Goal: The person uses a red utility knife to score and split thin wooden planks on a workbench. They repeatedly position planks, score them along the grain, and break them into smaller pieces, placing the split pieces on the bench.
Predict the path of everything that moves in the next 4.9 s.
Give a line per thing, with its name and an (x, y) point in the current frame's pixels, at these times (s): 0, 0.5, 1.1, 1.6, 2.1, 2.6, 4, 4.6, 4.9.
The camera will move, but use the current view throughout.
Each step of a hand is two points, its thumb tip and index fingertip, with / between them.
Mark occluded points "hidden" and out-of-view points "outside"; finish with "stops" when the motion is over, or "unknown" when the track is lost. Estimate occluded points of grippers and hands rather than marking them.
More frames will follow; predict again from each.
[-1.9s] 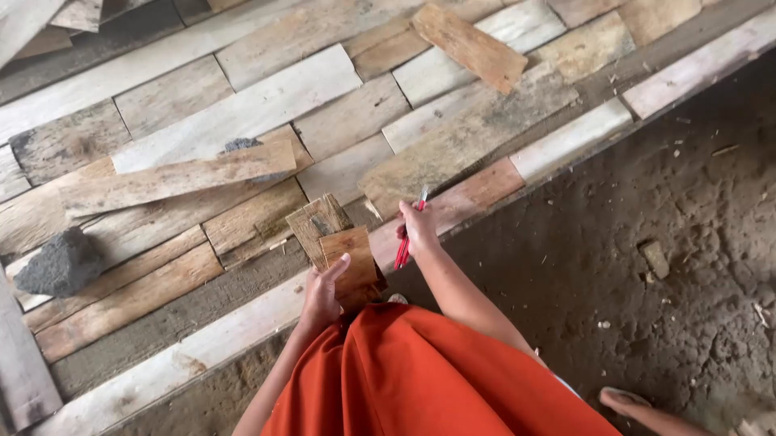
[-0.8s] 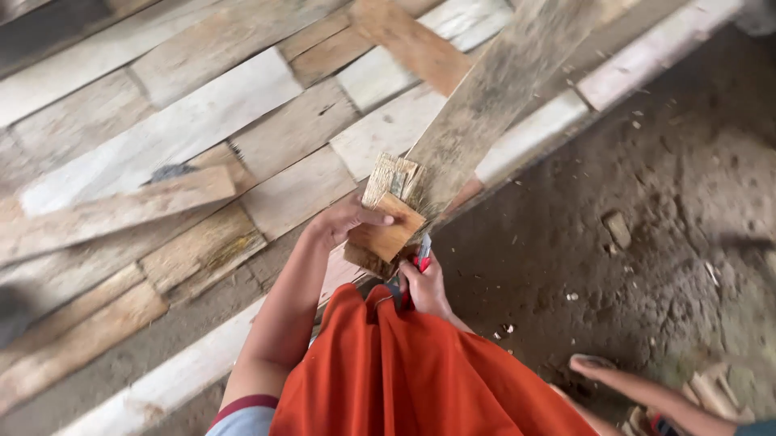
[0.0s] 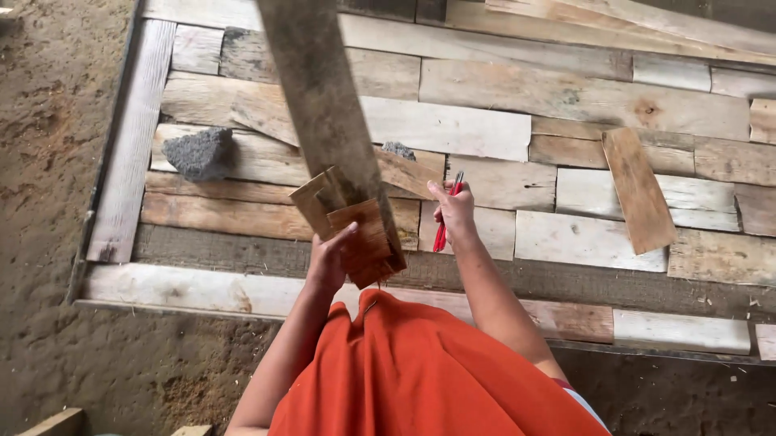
red utility knife: (447, 214) (461, 243) (622, 274) (661, 221) (690, 228) (698, 309) outside outside outside
bunch of small wood offcuts: (352, 228) (371, 202) (570, 239) (650, 259) (668, 252) (626, 268) outside outside outside
long wide grey weathered plank: (321, 103) (340, 89) (555, 128) (640, 130) (630, 126) (650, 112) outside outside outside
narrow speckled wood strip: (333, 143) (298, 122) (481, 129) (569, 170) (560, 164) (568, 162) outside outside outside
short orange-brown plank: (638, 190) (638, 190) (638, 190) (645, 193) (655, 178) (667, 237) outside outside outside
left hand: (361, 224)/(351, 211) (371, 202)/(367, 191) (567, 244)/(559, 235) (641, 267)/(632, 257) (659, 256)/(645, 247) (625, 280)/(618, 276) outside outside outside
right hand: (431, 183)/(443, 186) (443, 225)/(451, 221) (602, 272)/(601, 261) (643, 230)/(663, 215) (669, 230)/(666, 231) (683, 294)/(679, 290) outside outside outside

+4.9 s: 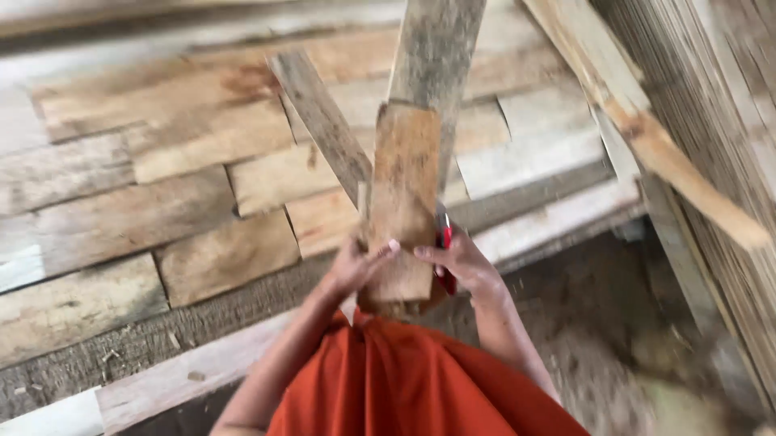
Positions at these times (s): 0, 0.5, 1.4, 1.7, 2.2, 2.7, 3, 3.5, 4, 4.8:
red utility knife: (445, 248) (467, 182) outside outside outside (370, 99) (413, 186) (470, 198) (546, 195) (575, 172)
bunch of small wood offcuts: (365, 236) (405, 196) outside outside outside hidden hidden hidden hidden hidden
long wide grey weathered plank: (432, 79) (422, 16) outside outside outside stops
narrow speckled wood strip: (330, 139) (328, 121) (140, 17) outside outside (266, 5) (393, 93) (444, 144) (465, 111) (537, 92)
short orange-brown plank: (403, 203) (412, 150) outside outside outside stops
left hand: (403, 247)/(394, 235) (390, 179)/(389, 166) (219, 13)/(199, 10) outside outside (329, 128)/(307, 86) (377, 202)/(358, 157) (433, 220)/(418, 190) (515, 189)/(503, 180) (544, 193)/(539, 186)
right hand: (416, 253)/(428, 238) (439, 191)/(449, 183) outside outside outside (341, 90)/(340, 93) (390, 176)/(395, 180) (451, 195)/(452, 190) (525, 199)/(531, 170) (554, 171)/(562, 158)

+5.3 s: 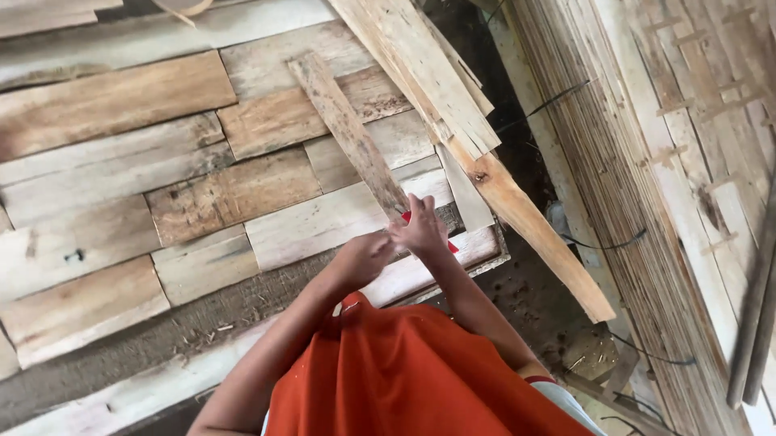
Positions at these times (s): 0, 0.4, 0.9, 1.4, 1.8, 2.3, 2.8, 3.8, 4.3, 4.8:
red utility knife: (416, 223) (426, 180) (473, 129) (472, 106) (461, 147) (414, 214) (408, 224) (413, 211) (452, 148) (472, 83)
pale tapered plank: (436, 73) (436, 73) (436, 73) (425, 78) (378, 101) (292, 193) (303, 212) (328, 189) (384, 123) (402, 103)
bundle of long thin planks: (467, 157) (467, 157) (467, 157) (467, 157) (467, 157) (467, 157) (467, 157) (467, 157) (467, 157) (441, 78)
left hand: (393, 247)/(395, 247) (733, 373)/(680, 338) (468, 217)/(466, 212) (413, 209)/(414, 204) (397, 167)/(365, 151) (355, 213)/(356, 206) (358, 231)/(358, 223) (366, 216)/(352, 209) (404, 155)/(397, 148) (423, 115)/(406, 108)
right hand: (391, 230)/(410, 198) (410, 182)/(420, 171) (455, 130)/(472, 105) (469, 113)/(471, 103) (434, 153)/(439, 147) (402, 222)/(402, 206) (402, 236)/(398, 226) (398, 218)/(397, 212) (436, 153)/(443, 137) (444, 77)/(473, 57)

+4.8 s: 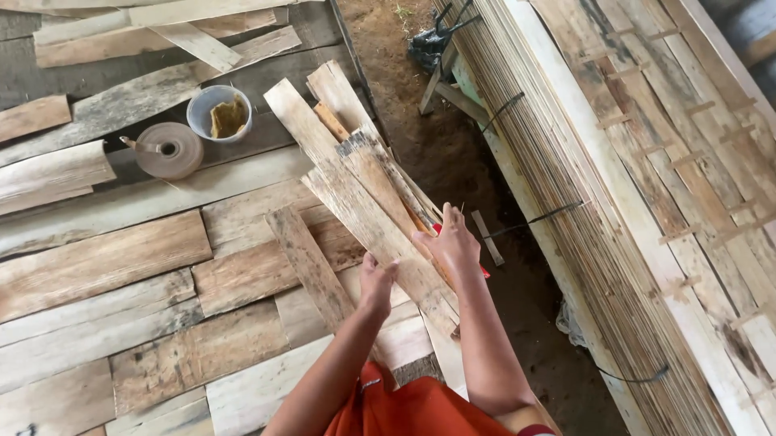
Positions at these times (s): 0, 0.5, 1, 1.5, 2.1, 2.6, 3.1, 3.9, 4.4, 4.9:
red utility knife: (446, 236) (440, 225) (448, 236) (424, 313) (249, 435) (132, 426) (137, 375) (130, 330) (101, 360) (96, 378)
pale tapered plank: (382, 242) (383, 241) (378, 242) (326, 323) (163, 404) (36, 412) (59, 369) (57, 348) (47, 337) (37, 296)
bundle of long thin planks: (418, 224) (421, 237) (415, 243) (345, 298) (204, 356) (108, 354) (102, 332) (105, 349) stops
short smooth tan plank: (383, 188) (383, 188) (381, 198) (297, 273) (112, 375) outside (22, 382) (67, 371) (56, 363) outside
left hand: (400, 260)/(385, 249) (402, 259)/(388, 252) (407, 278)/(395, 258) (364, 338)/(382, 337) (226, 389)/(222, 373) (51, 406)/(65, 404) (57, 390)/(89, 383) (71, 405)/(97, 393) (60, 401)/(82, 386) outside/(37, 412)
right hand: (415, 234)/(448, 207) (418, 243)/(439, 227) (424, 253)/(443, 236) (379, 322)/(398, 287) (236, 425)/(208, 417) (124, 425)/(85, 398) (132, 387)/(112, 361) (122, 339)/(110, 307) (103, 366)/(83, 357) (65, 366)/(73, 354)

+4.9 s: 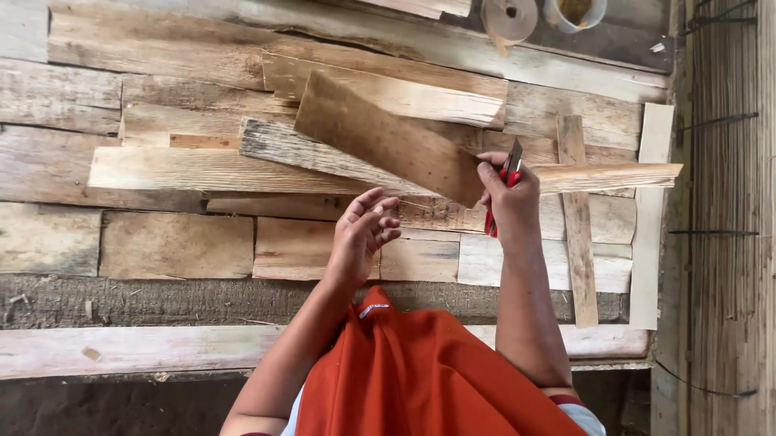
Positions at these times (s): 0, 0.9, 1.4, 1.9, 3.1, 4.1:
red utility knife: (503, 184) (596, 288) (574, 296) (524, 302) hidden hidden
short smooth tan plank: (390, 138) (496, 261) (476, 295) (438, 292) (420, 290) (426, 291)
left hand: (380, 210)/(381, 192) (490, 272)/(477, 241) (473, 291)/(499, 274) (490, 318)/(451, 290) (483, 300)/(435, 284) (488, 299)/(437, 283)
right hand: (482, 163)/(480, 157) (577, 274)/(572, 262) (552, 300)/(549, 289) (506, 305)/(504, 296) (488, 301)/(491, 293) (506, 305)/(510, 298)

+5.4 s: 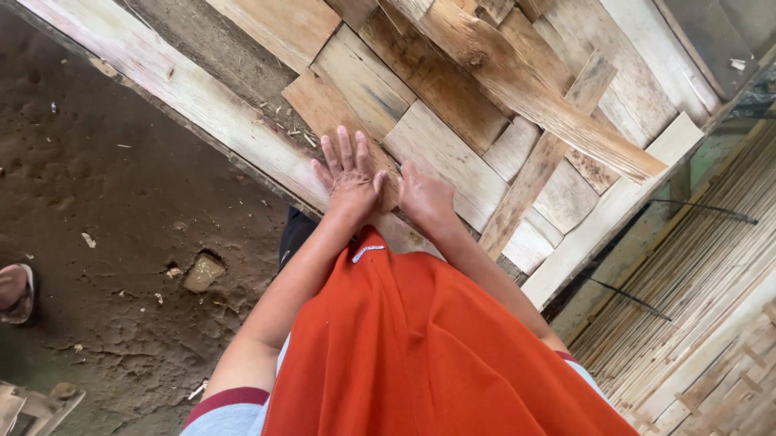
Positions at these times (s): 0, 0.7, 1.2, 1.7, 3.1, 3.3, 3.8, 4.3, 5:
red utility knife: hidden (410, 182) (424, 201) (427, 198) (497, 257) (491, 259) (552, 281) (523, 288) (497, 289)
narrow speckled wood strip: (546, 157) (546, 157) (546, 157) (546, 157) (543, 170) (539, 179) (573, 194) (569, 208) (569, 208)
short smooth tan plank: (341, 137) (344, 137) (347, 137) (350, 143) (406, 193) (416, 201) (450, 232) (464, 243) (466, 246)
left hand: (386, 175)/(360, 134) (386, 174)/(359, 133) (384, 174)/(360, 133) (330, 151)/(343, 139) (358, 142)/(363, 134) (370, 155)/(373, 145) (404, 196)/(407, 185) (420, 214)/(419, 203) (418, 220)/(421, 205)
right hand: (398, 179)/(406, 182) (414, 199)/(420, 202) (431, 216)/(434, 220) (424, 208)/(434, 209) (479, 248)/(500, 254) (469, 257)/(493, 257) (534, 284)/(560, 279) (513, 292)/(518, 286) (490, 292)/(501, 281)

